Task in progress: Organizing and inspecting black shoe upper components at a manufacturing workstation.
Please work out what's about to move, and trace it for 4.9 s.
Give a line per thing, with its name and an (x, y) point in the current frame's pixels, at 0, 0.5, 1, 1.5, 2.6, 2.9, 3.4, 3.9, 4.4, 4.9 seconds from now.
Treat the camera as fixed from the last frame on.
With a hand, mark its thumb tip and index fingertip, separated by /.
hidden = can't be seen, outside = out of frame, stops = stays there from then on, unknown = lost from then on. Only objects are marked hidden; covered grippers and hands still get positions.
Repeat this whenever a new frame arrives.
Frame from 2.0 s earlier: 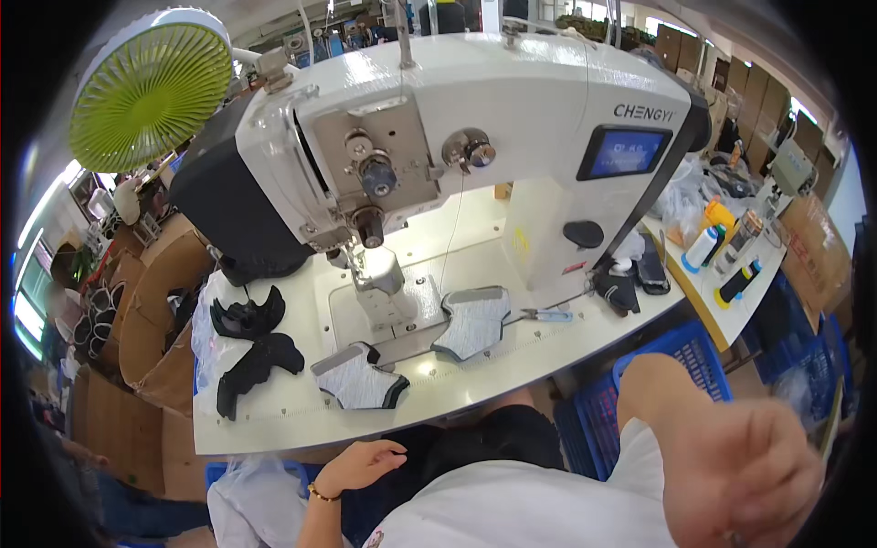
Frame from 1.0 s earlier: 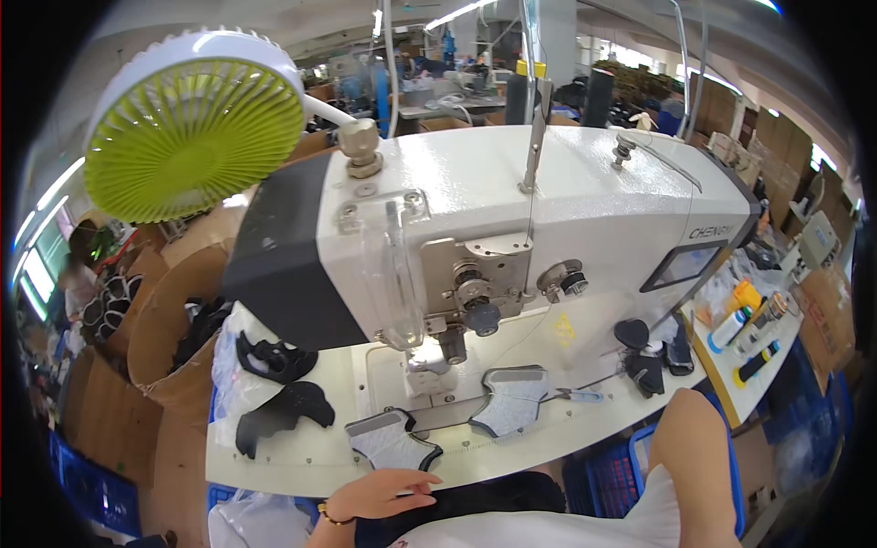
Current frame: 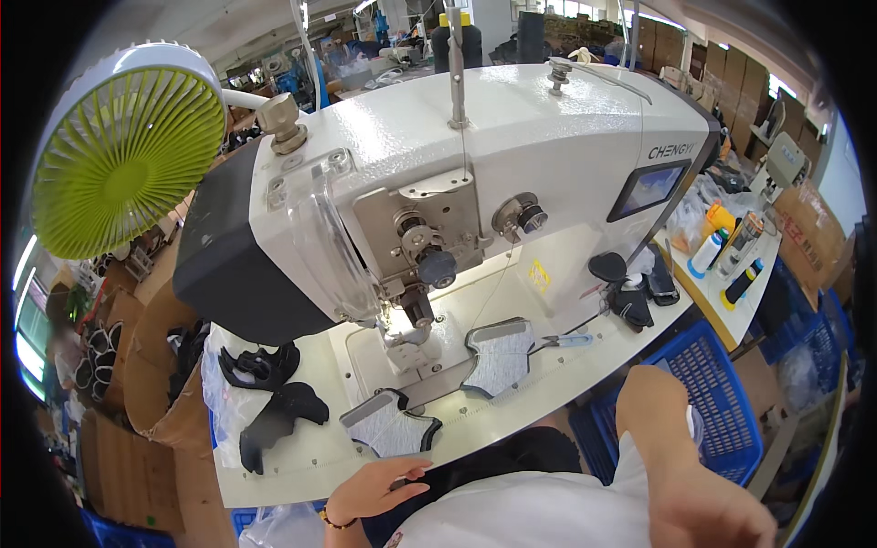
stack of black shoe panels with grey backing: (389, 425) (389, 425) (389, 425) (394, 423) (404, 428) (400, 432) (425, 463) (382, 442) (411, 434) (403, 442)
thin white elastic band: hidden hidden (393, 425) (395, 426) (403, 428) (412, 427) (422, 393) (411, 413) (432, 435) hidden
left hand: (428, 489)/(430, 466) (405, 471)/(408, 457) (362, 456)/(357, 449) (395, 434)/(390, 419) (390, 435)/(388, 421) (375, 438)/(381, 417) (407, 472)/(419, 437) (362, 443)/(389, 406) (389, 443)/(394, 422) (377, 450)/(389, 424)

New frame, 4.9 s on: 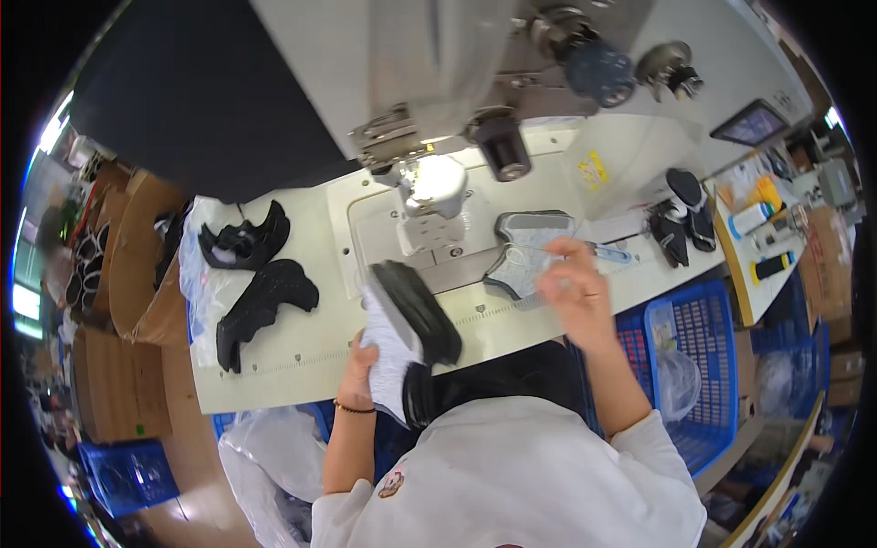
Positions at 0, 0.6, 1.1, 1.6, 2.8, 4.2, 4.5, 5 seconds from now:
stack of black shoe panels with grey backing: (407, 340) (400, 335) (397, 345) (408, 335) (363, 326) (354, 330) (354, 334) (346, 324)
left hand: (376, 350)/(392, 315) (364, 336)/(401, 325) (374, 345)/(405, 308) (385, 344)/(416, 319) (353, 329)/(346, 311) (332, 340)/(327, 319) (329, 332)/(321, 317) (341, 326)/(297, 309)
right hand: (544, 280)/(545, 276) (493, 334)/(490, 285) (439, 332)/(424, 281) (434, 332)/(439, 317) (481, 301)/(494, 286) (470, 304)/(486, 285) (463, 308)/(467, 279) (470, 319)/(480, 285)

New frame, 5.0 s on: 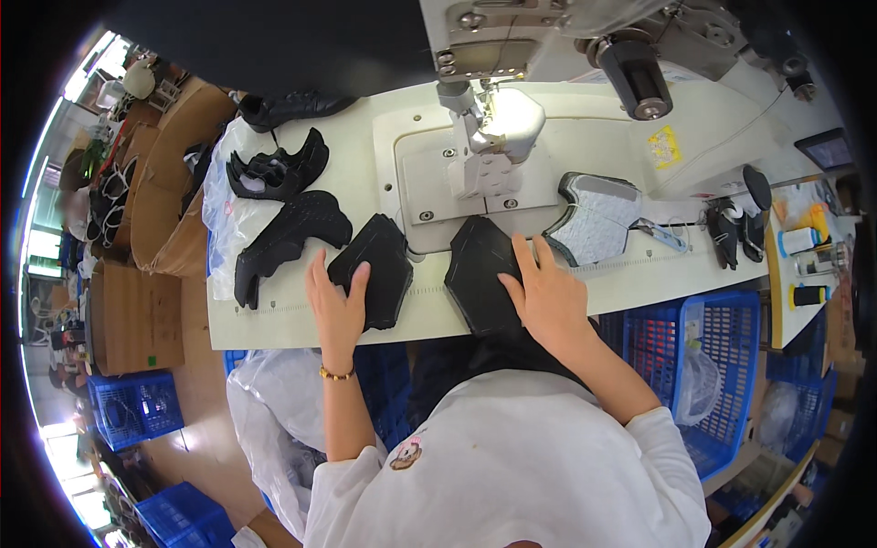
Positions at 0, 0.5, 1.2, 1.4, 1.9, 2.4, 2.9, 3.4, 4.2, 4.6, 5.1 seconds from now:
stack of black shoe panels with grey backing: (484, 274) (496, 272) (522, 289) (572, 252) (598, 232) stops
stack of black shoe panels with grey backing: (595, 218) (593, 217) (630, 238) (659, 249) (599, 248) (517, 279) (463, 250) (444, 274) (493, 284) (489, 292) (468, 285)
thin white elastic band: hidden hidden (623, 239) (651, 259) (586, 256) (539, 309) (500, 339) (699, 255) hidden hidden hidden
left hand: (368, 271)/(322, 249) (486, 309)/(452, 251) (521, 290)/(485, 230) (570, 255)/(557, 220) (549, 275)/(562, 251) (493, 288)/(500, 261) (413, 259)/(454, 228) (403, 274)/(442, 269) (481, 314)/(463, 280) (479, 319)/(466, 279) (464, 306)/(439, 278)
right hand: (510, 278)/(525, 243) (589, 237)/(633, 213) (653, 246)/(644, 217) (690, 259)/(673, 224) (590, 283)/(630, 235) (577, 314)/(576, 312) (528, 354)/(533, 347) (704, 249)/(707, 245) (514, 329)/(545, 269) (512, 343)/(540, 281) (508, 338)/(521, 327)

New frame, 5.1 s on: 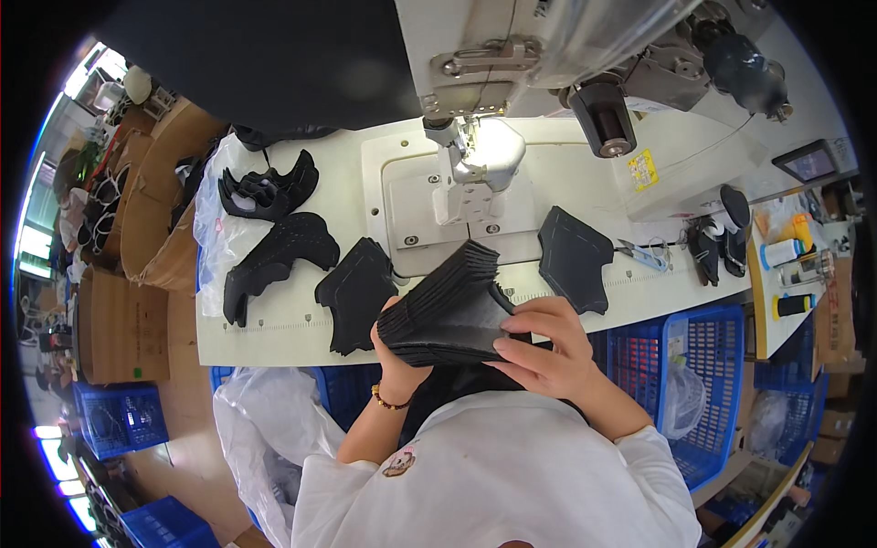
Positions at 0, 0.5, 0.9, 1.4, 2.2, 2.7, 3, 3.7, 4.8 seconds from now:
stack of black shoe panels with grey backing: (449, 308) (450, 303) (467, 306) (454, 301) (409, 295) (394, 308) (399, 309) (466, 325) (474, 317)
stack of black shoe panels with grey backing: hidden hidden hidden (539, 286) (503, 319) (492, 316) stops
left hand: (446, 327)/(423, 300) (446, 329)/(416, 295) (473, 332)/(464, 295) (457, 318)/(458, 287) (387, 301)/(399, 288) (375, 318)/(381, 298) (380, 319)/(385, 299) (457, 342)/(461, 313) (464, 362)/(465, 326)
right hand: (489, 359)/(500, 348) (493, 357)/(493, 354) (503, 338)/(511, 277) (566, 270)/(548, 249) (510, 354)/(503, 360) (503, 375)/(495, 356) (529, 349)/(534, 330) (502, 327)/(499, 278) (484, 308)/(495, 259)

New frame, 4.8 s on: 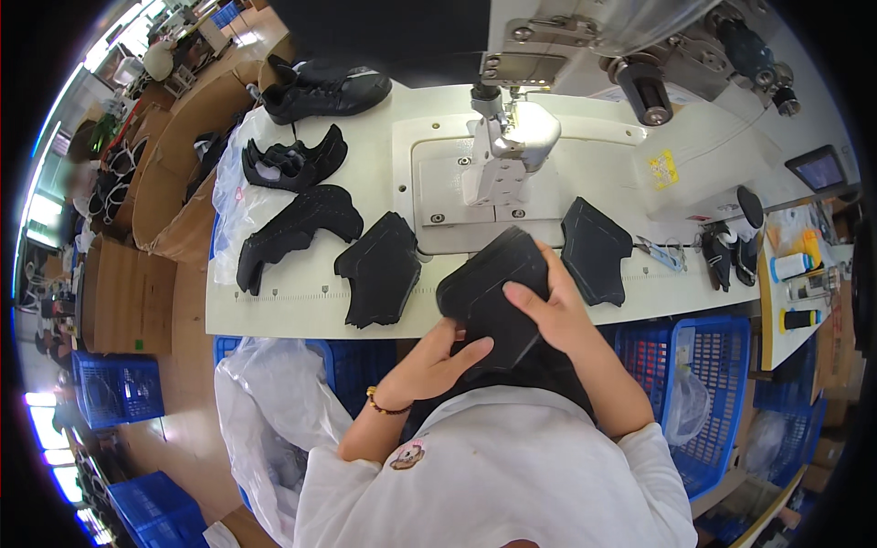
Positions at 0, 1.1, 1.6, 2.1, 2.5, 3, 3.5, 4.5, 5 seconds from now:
stack of black shoe panels with grey backing: (496, 296) (506, 283) (639, 257) (664, 298) (605, 328) (661, 279) (639, 258) stops
stack of black shoe panels with grey backing: (513, 301) (513, 301) (513, 301) (513, 301) (505, 302) (460, 297) (465, 292) (477, 280) (482, 273)
left hand: (484, 340)/(485, 306) (381, 277)/(352, 267) (366, 271)/(336, 250) (482, 341)/(452, 289) (480, 336)/(453, 299) (418, 329)/(421, 314) (426, 324)/(427, 310) (362, 305)/(363, 292) (389, 322)/(394, 319)
right hand: (508, 286)/(520, 241) (517, 257)/(518, 224) (661, 234)/(653, 211) (686, 283)/(677, 255) (619, 308)/(609, 279) (667, 270)/(659, 236) (640, 251)/(635, 220) (493, 277)/(489, 269) (498, 269)/(496, 266)

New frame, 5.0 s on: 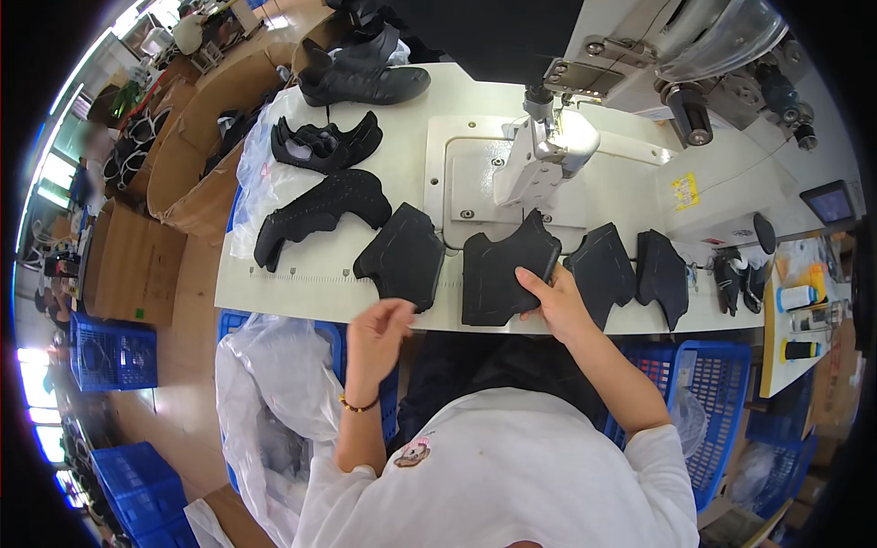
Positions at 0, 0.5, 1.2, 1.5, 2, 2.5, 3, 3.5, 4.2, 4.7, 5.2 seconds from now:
stack of black shoe panels with grey backing: (403, 256) (407, 256) (390, 274) (388, 283) (396, 276) (386, 273) (391, 267) (289, 266) (231, 260) (238, 257) (254, 254)
stack of black shoe panels with grey backing: (507, 271) (504, 274) (514, 270) (494, 268) (487, 265) (463, 278) (475, 279) (480, 272) (277, 169) (272, 200) (297, 206)
left hand: (409, 311)/(414, 308) (388, 269)/(343, 257) (388, 279)/(382, 226) (378, 280)/(415, 255) (359, 285)/(334, 263) (386, 286)/(373, 268) (398, 288)/(384, 259) (278, 281)/(278, 263) (226, 264)/(222, 254) (238, 261)/(225, 265) (263, 255)/(229, 272)
right hand: (523, 269)/(519, 266) (519, 271)/(516, 269) (529, 269)/(526, 263) (510, 267)/(510, 257) (498, 265)/(502, 257) (473, 279)/(477, 268) (488, 283)/(489, 266) (493, 271)/(495, 257) (286, 157)/(296, 152) (279, 193)/(292, 172) (302, 195)/(325, 167)

